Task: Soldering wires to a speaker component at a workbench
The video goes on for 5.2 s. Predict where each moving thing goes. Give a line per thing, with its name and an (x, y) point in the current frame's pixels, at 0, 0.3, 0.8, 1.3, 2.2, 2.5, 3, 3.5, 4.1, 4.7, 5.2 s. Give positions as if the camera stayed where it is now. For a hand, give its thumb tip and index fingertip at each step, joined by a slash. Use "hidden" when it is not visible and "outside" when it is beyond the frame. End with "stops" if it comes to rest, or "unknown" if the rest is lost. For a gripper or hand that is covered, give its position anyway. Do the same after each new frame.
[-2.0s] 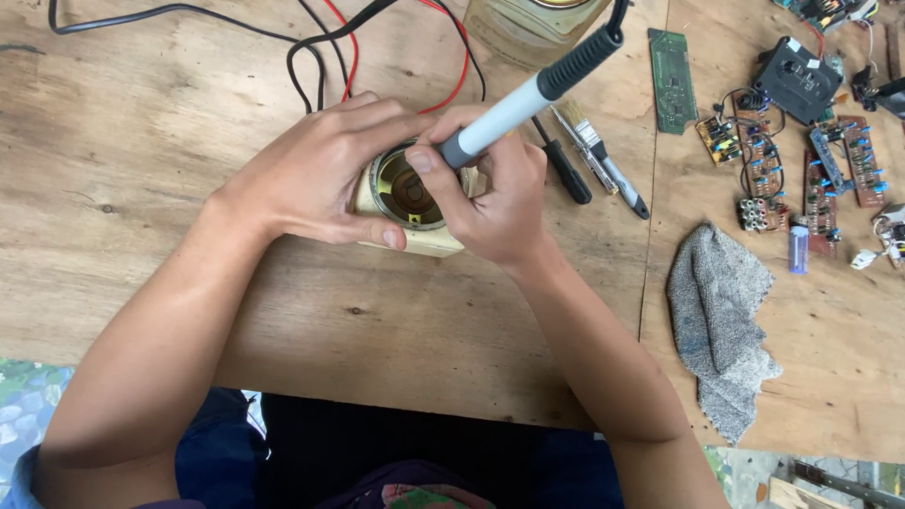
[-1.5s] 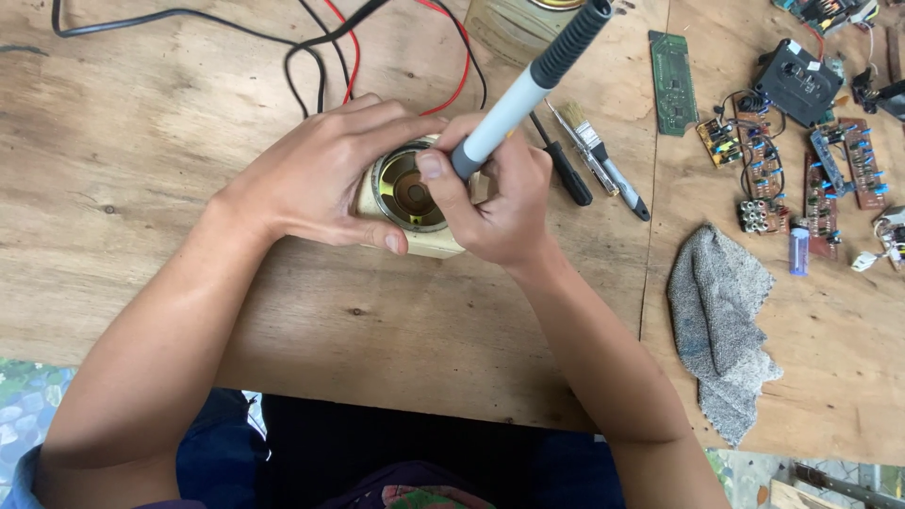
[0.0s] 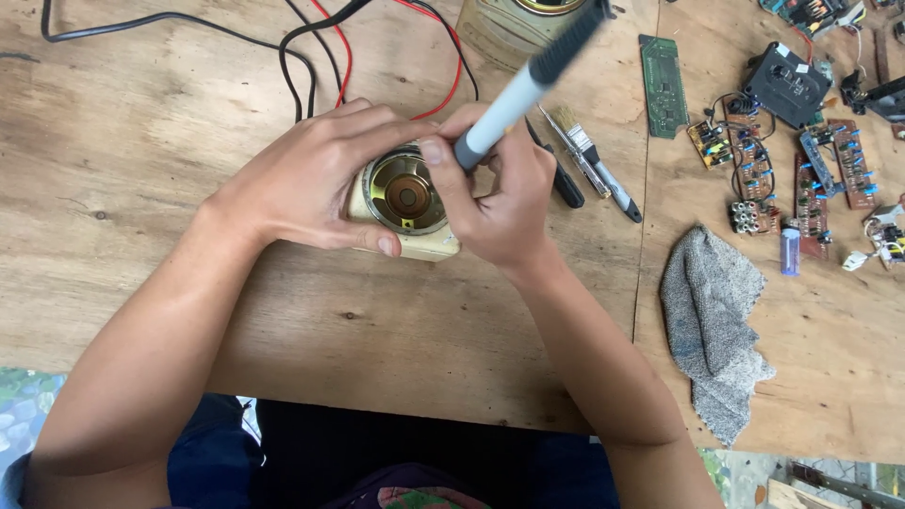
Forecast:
grey and black soldering iron: (502, 113) (514, 106) (489, 120) (491, 95) (492, 102) (489, 100) (501, 105) (499, 156) (500, 145) (490, 132) (494, 129)
right hand: (430, 141)/(445, 139) (428, 139)/(443, 134) (413, 147)/(429, 143) (424, 139)/(443, 138) (412, 148)/(429, 135) (426, 136)/(445, 138) (429, 140)/(445, 135) (428, 159)/(435, 144) (426, 171)/(432, 155) (432, 155)/(434, 139) (432, 150)/(430, 131)

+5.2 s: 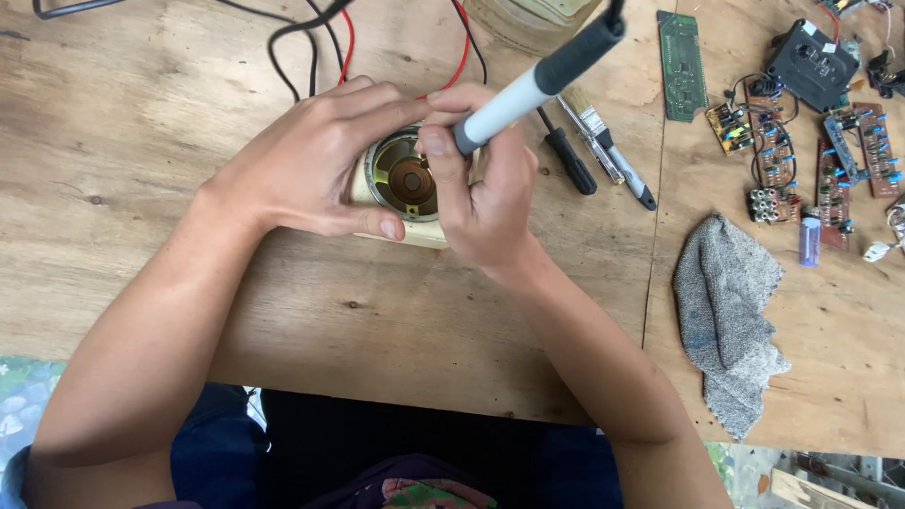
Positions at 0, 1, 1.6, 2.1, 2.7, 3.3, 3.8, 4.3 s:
grey and black soldering iron: (505, 109) (532, 106) (530, 114) (529, 109) (514, 124) (508, 125) (505, 122) (522, 107)
right hand: (438, 132)/(436, 111) (439, 133)/(441, 110) (438, 129)/(446, 105) (440, 130)/(442, 105) (432, 150)/(436, 125) (438, 144)/(445, 121) (427, 135)/(435, 106) (434, 139)/(440, 115)

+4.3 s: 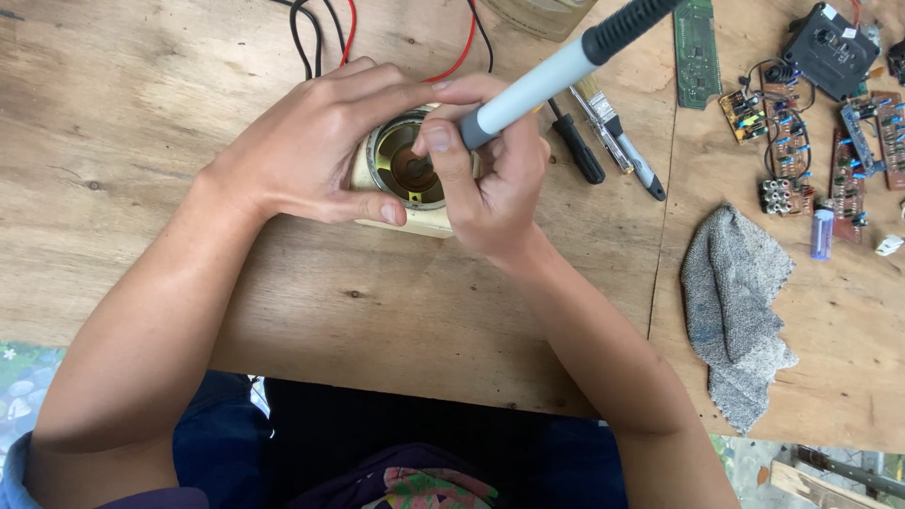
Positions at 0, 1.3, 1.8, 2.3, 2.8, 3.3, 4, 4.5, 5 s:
grey and black soldering iron: (532, 89) (546, 85) (532, 90) (529, 90) (530, 92) (528, 78) (564, 54) (583, 59) (569, 55)
right hand: (439, 122)/(445, 97) (458, 112)/(464, 98) (442, 121)/(451, 103) (437, 122)/(444, 101) (438, 123)/(446, 100) (444, 111)/(449, 89) (471, 97)/(473, 73) (484, 100)/(485, 78) (476, 99)/(475, 79)

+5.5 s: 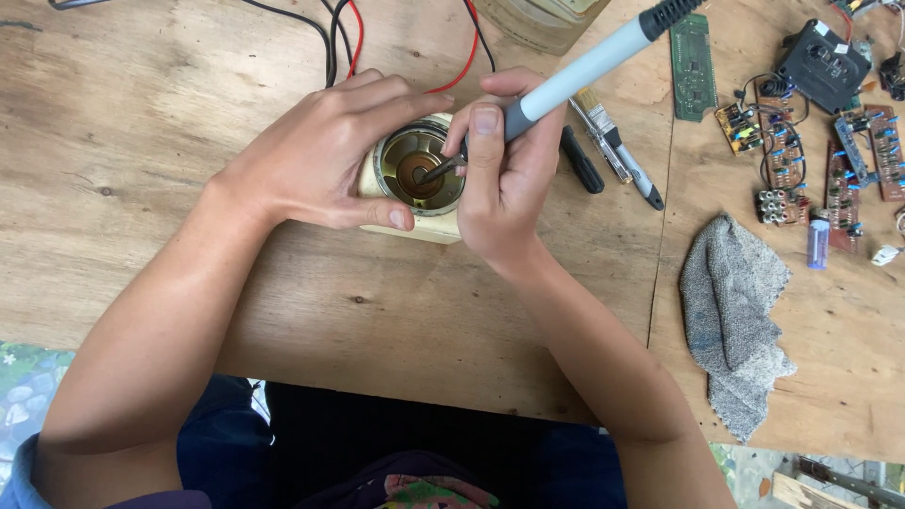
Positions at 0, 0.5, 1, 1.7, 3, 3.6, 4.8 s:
grey and black soldering iron: (580, 73) (564, 71) (550, 82) (551, 84) (553, 86) (561, 85) (526, 99)
right hand: (489, 112)/(485, 92) (472, 115)/(474, 92) (458, 120)/(465, 90) (455, 117)/(463, 89) (466, 115)/(474, 86) (473, 117)/(478, 88) (460, 122)/(463, 96)

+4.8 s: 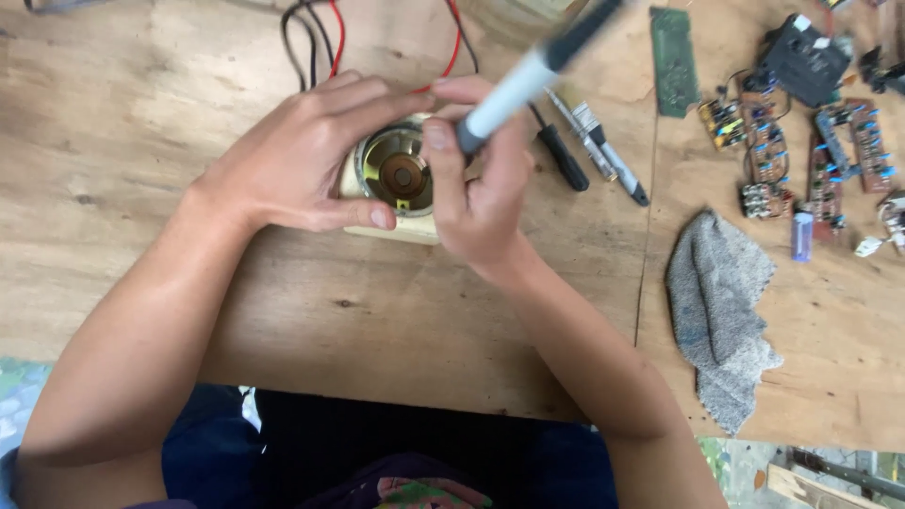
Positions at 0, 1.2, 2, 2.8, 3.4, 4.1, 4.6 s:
grey and black soldering iron: (506, 98) (559, 80) (549, 68) (546, 84) (543, 79) (552, 79) (543, 79)
right hand: (441, 121)/(443, 95) (470, 114)/(472, 83) (465, 109)/(469, 81) (456, 106)/(462, 90) (454, 106)/(456, 88) (464, 110)/(465, 88) (456, 107)/(457, 86)

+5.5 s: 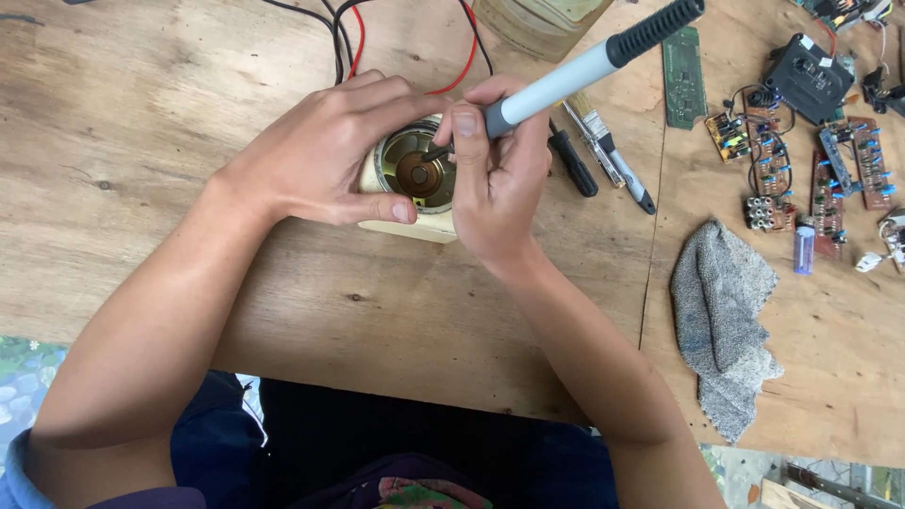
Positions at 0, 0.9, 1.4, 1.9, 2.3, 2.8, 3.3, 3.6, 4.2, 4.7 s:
grey and black soldering iron: (554, 85) (554, 89) (559, 82) (558, 74) (554, 70) (557, 83) (557, 112) (546, 95) (556, 102) (566, 114)

